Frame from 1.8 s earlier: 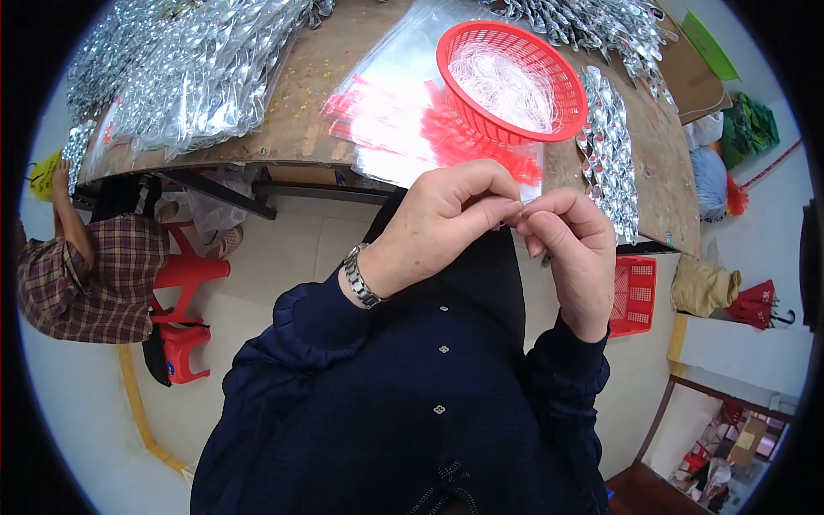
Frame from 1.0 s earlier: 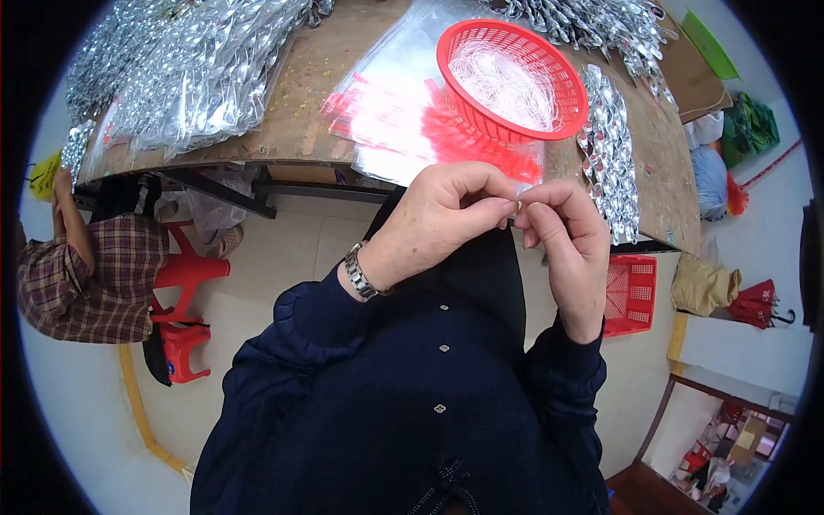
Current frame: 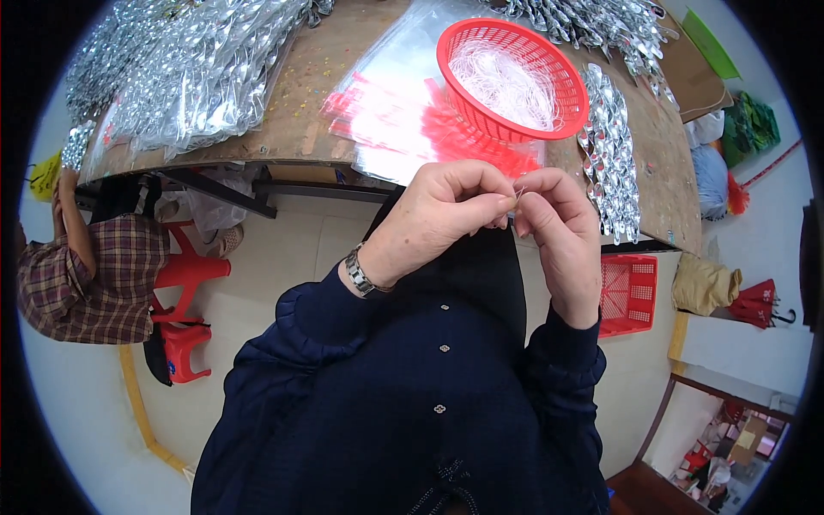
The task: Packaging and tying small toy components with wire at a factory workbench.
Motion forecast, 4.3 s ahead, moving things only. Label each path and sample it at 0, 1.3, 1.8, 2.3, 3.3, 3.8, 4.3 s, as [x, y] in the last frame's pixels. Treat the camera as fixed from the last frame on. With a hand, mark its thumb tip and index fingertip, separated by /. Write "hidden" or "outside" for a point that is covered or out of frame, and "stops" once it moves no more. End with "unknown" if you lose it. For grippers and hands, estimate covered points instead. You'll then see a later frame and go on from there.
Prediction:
thin white string: [519, 192] [521, 196] [530, 189] [534, 194] [532, 203] [539, 191] [545, 179]
right hand: [529, 194]/[518, 186] [533, 197]/[530, 196] [550, 190]/[546, 193] [551, 183]/[546, 185] [556, 185]/[541, 204] [559, 191]/[549, 200] [561, 197]/[554, 196]

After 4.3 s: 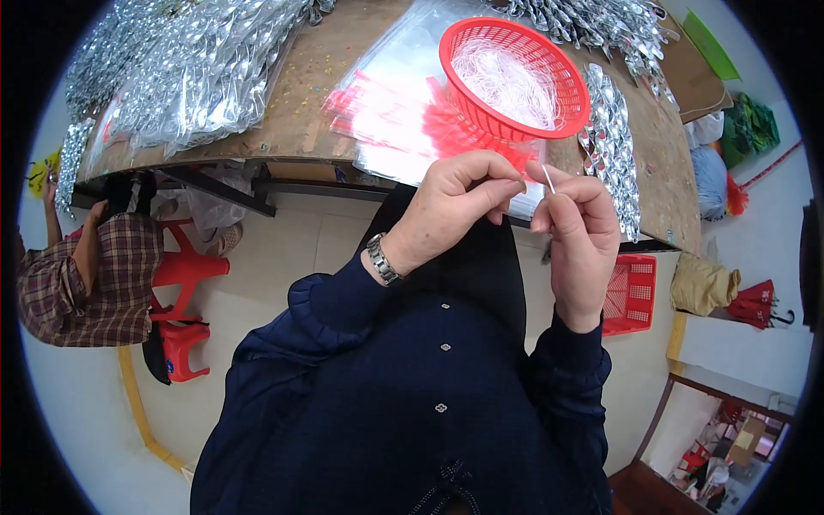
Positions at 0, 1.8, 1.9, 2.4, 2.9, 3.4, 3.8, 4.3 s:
thin white string: [547, 179] [523, 199] [523, 199] [524, 194] [514, 189] [512, 192] [515, 196] [521, 192]
left hand: [511, 187]/[519, 187] [513, 207]/[519, 217] [513, 207]/[519, 218] [513, 198]/[519, 209] [509, 200]/[515, 211] [505, 206]/[507, 204] [503, 205]/[503, 209] [507, 203]/[515, 211]
right hand: [564, 197]/[556, 196] [535, 201]/[536, 199] [534, 202]/[535, 199] [546, 200]/[545, 194] [530, 202]/[531, 197] [528, 203]/[529, 200] [528, 203]/[529, 200] [536, 197]/[528, 195]

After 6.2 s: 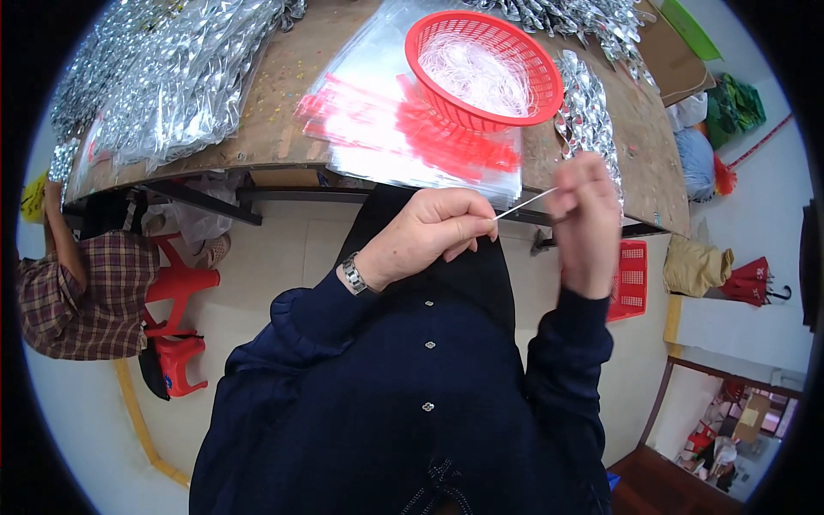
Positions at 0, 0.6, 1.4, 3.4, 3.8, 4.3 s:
silver twisted foil strip: hidden [458, 232] [509, 201] hidden hidden hidden
thin white string: [523, 203] [507, 179] [536, 41] hidden hidden hidden
left hand: [484, 226]/[488, 236] [500, 173]/[515, 181] [531, 53]/[559, 43] outside outside outside
right hand: [581, 173]/[586, 170] [496, 214]/[492, 189] [511, 257]/[512, 251] [627, 156]/[622, 147] [582, 187]/[577, 172] [545, 204]/[542, 187]

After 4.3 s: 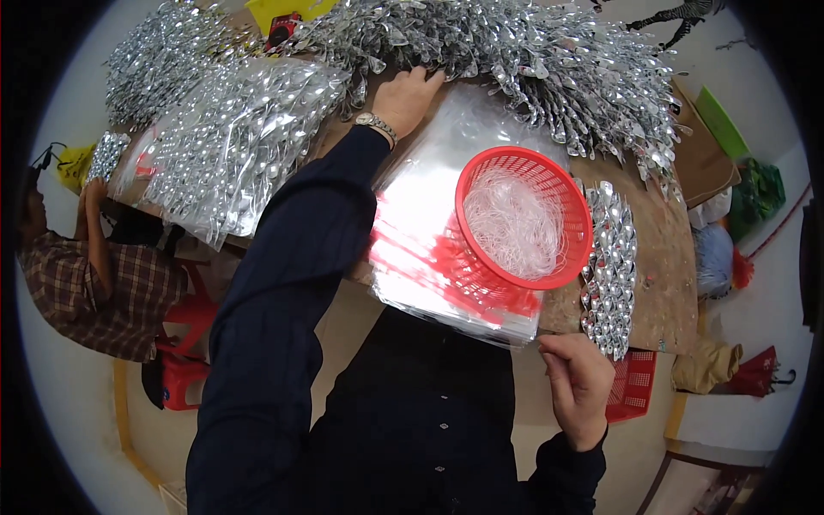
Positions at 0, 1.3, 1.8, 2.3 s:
silver twisted foil strip: hidden hidden [418, 271] [432, 316]
left hand: [423, 91]/[437, 77] [507, 34]/[522, 27] [470, 149]/[495, 146] [464, 257]/[473, 266]
right hand: [548, 355]/[549, 342] [563, 328]/[564, 313] [554, 232]/[554, 220] [542, 221]/[545, 215]

